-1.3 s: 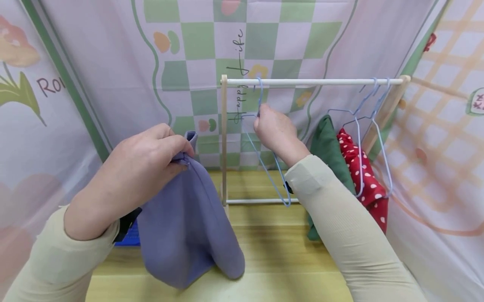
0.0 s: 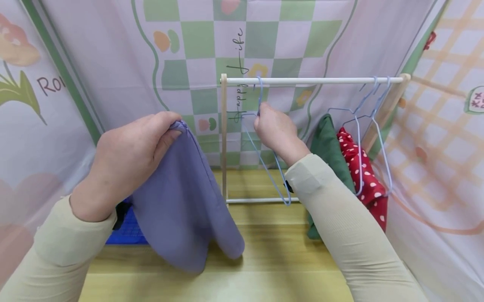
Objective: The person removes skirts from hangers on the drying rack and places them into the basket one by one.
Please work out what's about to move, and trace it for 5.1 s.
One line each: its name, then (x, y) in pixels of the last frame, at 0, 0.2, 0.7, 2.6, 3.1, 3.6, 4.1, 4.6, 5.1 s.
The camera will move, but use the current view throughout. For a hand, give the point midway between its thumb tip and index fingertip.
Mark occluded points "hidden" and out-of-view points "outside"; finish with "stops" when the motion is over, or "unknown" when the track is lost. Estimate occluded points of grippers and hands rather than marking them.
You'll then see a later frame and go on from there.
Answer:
purple skirt: (183, 201) (179, 201) (151, 211) hidden hidden (88, 149) (84, 152) (108, 148) (124, 153)
left hand: (189, 129) (187, 124) (157, 141) unknown

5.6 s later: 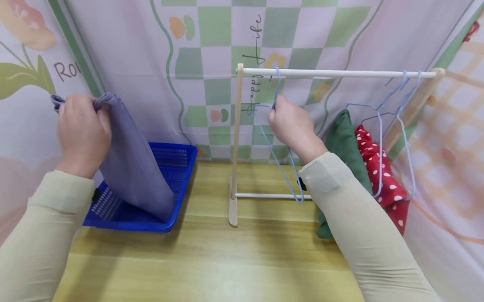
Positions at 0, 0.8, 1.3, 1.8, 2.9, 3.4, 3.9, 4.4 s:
purple skirt: (132, 164) (150, 133) (156, 142) (148, 147) (146, 189) (151, 193) (149, 191) (156, 191)
left hand: (109, 103) (128, 74) (139, 91) (124, 105) (128, 190) (144, 178) (160, 161) (169, 157)

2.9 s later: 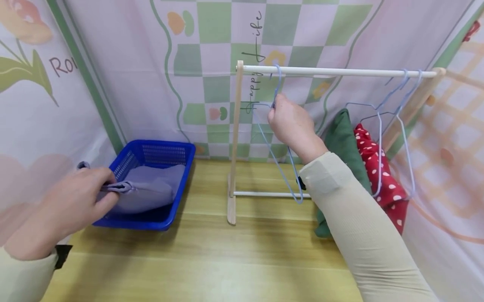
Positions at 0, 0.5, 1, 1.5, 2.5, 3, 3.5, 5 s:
purple skirt: (144, 188) (153, 191) (150, 187) (156, 187) (158, 192) (154, 187) (156, 188) (155, 191)
left hand: (126, 189) (142, 177) (158, 159) (167, 155) (181, 176) (184, 191) (184, 193) (194, 167)

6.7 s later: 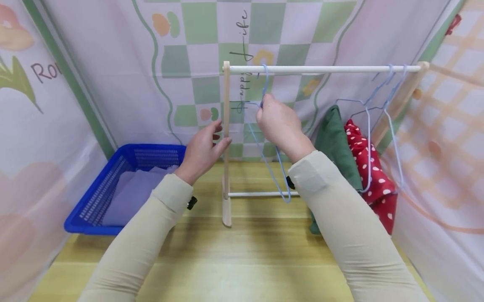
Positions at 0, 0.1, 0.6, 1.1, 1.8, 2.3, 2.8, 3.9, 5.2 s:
light blue wire hanger: (268, 148) (268, 148) (267, 148) (267, 148) (262, 148) (255, 148) (253, 148) (257, 148) (258, 149)
right hand: (274, 109) (273, 110) (273, 109) (272, 109) (266, 108) (257, 109) (255, 110) (261, 107) (335, 118)

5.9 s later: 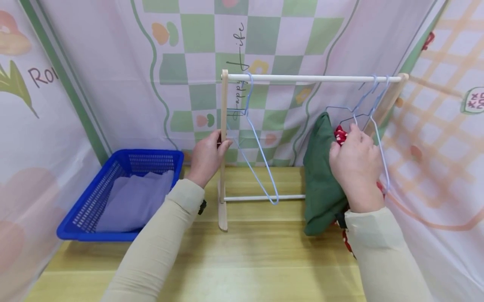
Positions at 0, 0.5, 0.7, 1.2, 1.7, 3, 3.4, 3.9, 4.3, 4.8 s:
green skirt: (322, 176) (322, 176) (323, 177) (320, 176) (319, 175) (316, 174) (314, 174) (314, 174) (311, 175) (315, 177)
light blue wire hanger: (352, 122) (354, 128) (354, 128) (347, 134) (345, 136) (343, 138) (340, 137) (338, 138) (337, 138) (340, 141)
right hand: (356, 133) (362, 137) (364, 137) (360, 139) (357, 135) (349, 128) (347, 124) (345, 120) stops

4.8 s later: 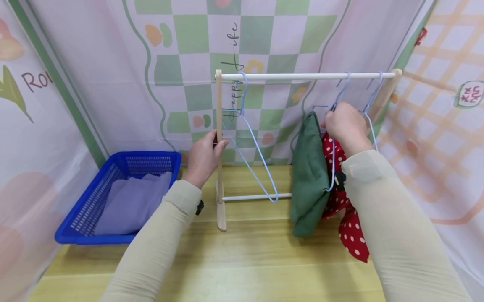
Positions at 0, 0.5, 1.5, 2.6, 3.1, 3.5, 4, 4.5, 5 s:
green skirt: (310, 174) (307, 176) (300, 179) (294, 183) (292, 183) (292, 184) (289, 185) (286, 187) (282, 188)
light blue wire hanger: (330, 138) (328, 138) (316, 140) (308, 142) (305, 143) (304, 143) (300, 143) (295, 144) (290, 145)
right hand: (337, 116) (335, 115) (321, 116) (314, 118) (311, 116) (309, 116) (305, 116) (300, 115) (295, 115)

